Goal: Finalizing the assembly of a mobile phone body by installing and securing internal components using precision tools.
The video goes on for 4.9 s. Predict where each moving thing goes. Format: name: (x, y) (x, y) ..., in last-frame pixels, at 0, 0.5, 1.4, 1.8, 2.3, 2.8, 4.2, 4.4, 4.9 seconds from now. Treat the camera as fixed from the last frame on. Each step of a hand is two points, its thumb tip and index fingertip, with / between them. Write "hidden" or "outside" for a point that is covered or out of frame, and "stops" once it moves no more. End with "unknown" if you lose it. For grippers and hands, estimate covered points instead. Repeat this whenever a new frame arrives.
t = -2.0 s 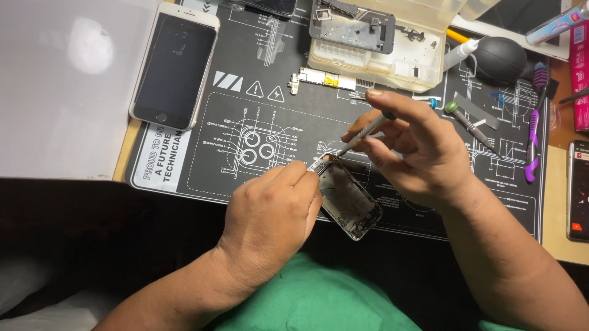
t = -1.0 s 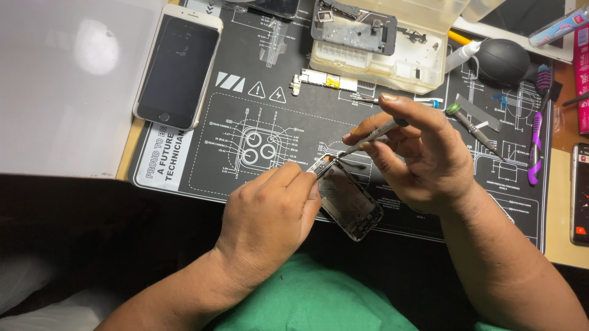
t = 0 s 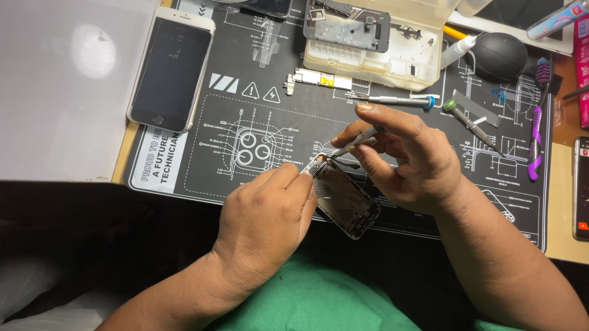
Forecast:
black-capped silver screwdriver: (359, 139) (358, 139) (353, 142) (352, 144) (354, 142) (358, 137) (353, 143) (347, 150) (351, 144)
right hand: (358, 147)/(365, 109) (358, 146)/(362, 107) (358, 150)/(355, 112) (353, 154)/(360, 117) (358, 152)/(358, 114) (361, 146)/(365, 101) (355, 157)/(356, 113) (350, 154)/(348, 127) (354, 151)/(354, 113)

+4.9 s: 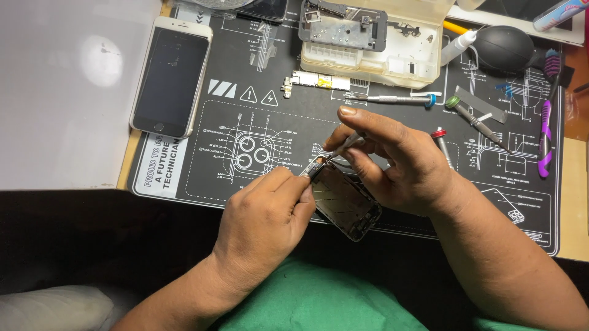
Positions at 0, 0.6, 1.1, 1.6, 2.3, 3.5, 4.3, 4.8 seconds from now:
right hand: (350, 152)/(347, 114) (342, 152)/(343, 121) (355, 150)/(349, 110) (353, 148)/(348, 111) (354, 150)/(353, 109) (355, 148)/(352, 108) (351, 153)/(342, 120) (342, 153)/(340, 126)

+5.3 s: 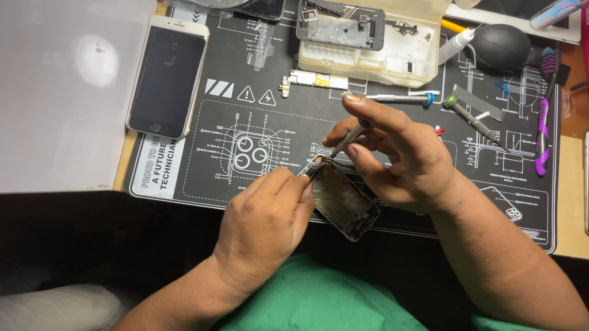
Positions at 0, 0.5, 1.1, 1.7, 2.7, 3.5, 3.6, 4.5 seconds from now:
black-capped silver screwdriver: (350, 138) (345, 144) (343, 144) (351, 135) (487, 64) (576, 37) (576, 38) (478, 147)
black tweezers: (316, 173) (316, 172) (315, 172) (315, 173) (307, 109) (384, 71) (380, 58) (269, 125)
left hand: (304, 186)/(303, 193) (303, 184)/(301, 198) (305, 184)/(301, 198) (304, 183)/(300, 197) (302, 114)/(302, 115) (382, 77)/(371, 78) (375, 65)/(371, 65) (335, 274)/(342, 234)
right hand: (354, 147)/(350, 102) (350, 152)/(343, 118) (349, 152)/(342, 116) (353, 146)/(353, 98) (454, 71)/(575, 5) (529, 43)/outside (532, 46)/outside (486, 162)/(486, 124)

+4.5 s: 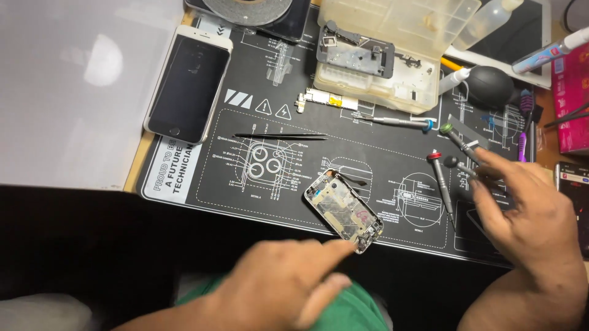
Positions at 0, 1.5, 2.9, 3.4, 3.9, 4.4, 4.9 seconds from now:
open phone chassis: (343, 211) (338, 187) (360, 208) stops
red-capped silver screwdriver: (443, 187) (435, 190) (375, 196) (367, 193) stops
left hand: (345, 283)/(351, 245) (340, 221)/(339, 149) (352, 189)/(338, 163) (350, 188)/(345, 168) (350, 188)/(346, 167) (345, 191)/(345, 171) (345, 190)/(346, 169)
right hand: (476, 185)/(478, 151) (438, 219)/(449, 214) (385, 217)/(385, 201) (377, 211)/(377, 196) (379, 209)/(378, 196) (372, 205)/(379, 198) (369, 213)/(381, 208)

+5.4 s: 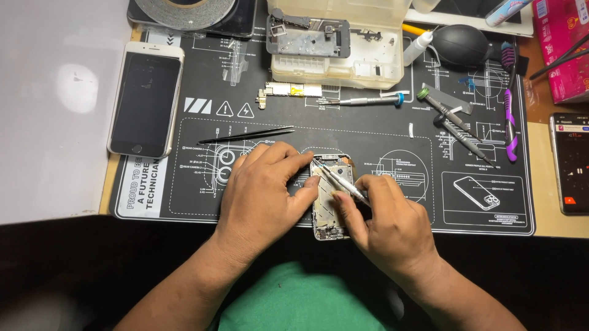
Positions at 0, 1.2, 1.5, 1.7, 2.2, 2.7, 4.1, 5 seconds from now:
open phone chassis: (332, 198) (334, 198) (334, 198) (334, 198) (334, 198) (334, 198) (336, 197) (333, 162)
red-capped silver screwdriver: (344, 183) (372, 180) (377, 176) (400, 167) (432, 156) (423, 154) (422, 158) (420, 163)
left hand: (315, 180)/(313, 157) (329, 159)/(334, 139) (346, 144)/(345, 145) (358, 110)/(340, 119) (416, 4)/(386, 13) (324, 12)/(315, 12) (374, 252)/(325, 183) (314, 180)/(303, 124)
right hand: (338, 196)/(360, 189) (375, 188)/(383, 191) (380, 184)/(387, 189) (399, 176)/(405, 178) (427, 157)/(430, 169) (420, 157)/(426, 167) (421, 160)/(427, 169) (415, 161)/(422, 169)

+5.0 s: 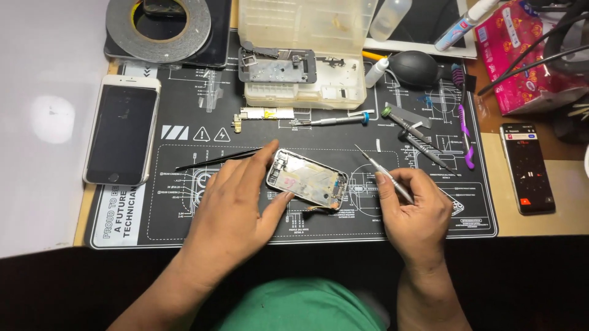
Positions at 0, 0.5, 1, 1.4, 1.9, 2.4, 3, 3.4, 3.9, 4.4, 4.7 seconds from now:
open phone chassis: (307, 179) (325, 188) (318, 186) (318, 190) (318, 198) stops
red-capped silver screwdriver: (387, 176) (364, 192) (328, 186) (331, 182) (335, 186) (334, 186) (328, 180) (328, 179) (327, 179) stops
left hand: (289, 197)/(274, 145) (299, 187)/(287, 157) (301, 189)/(291, 161) (289, 183)/(297, 163) (290, 183)/(300, 165) stops
right hand: (382, 174)/(389, 181) (361, 196)/(363, 190) (331, 195)/(331, 188) (338, 191)/(338, 193) (342, 193)/(342, 196) (342, 192)/(340, 195) (341, 190)/(341, 188) (342, 189)/(342, 189) (341, 189)/(341, 187) (339, 190)/(340, 187) (333, 192)/(335, 186)

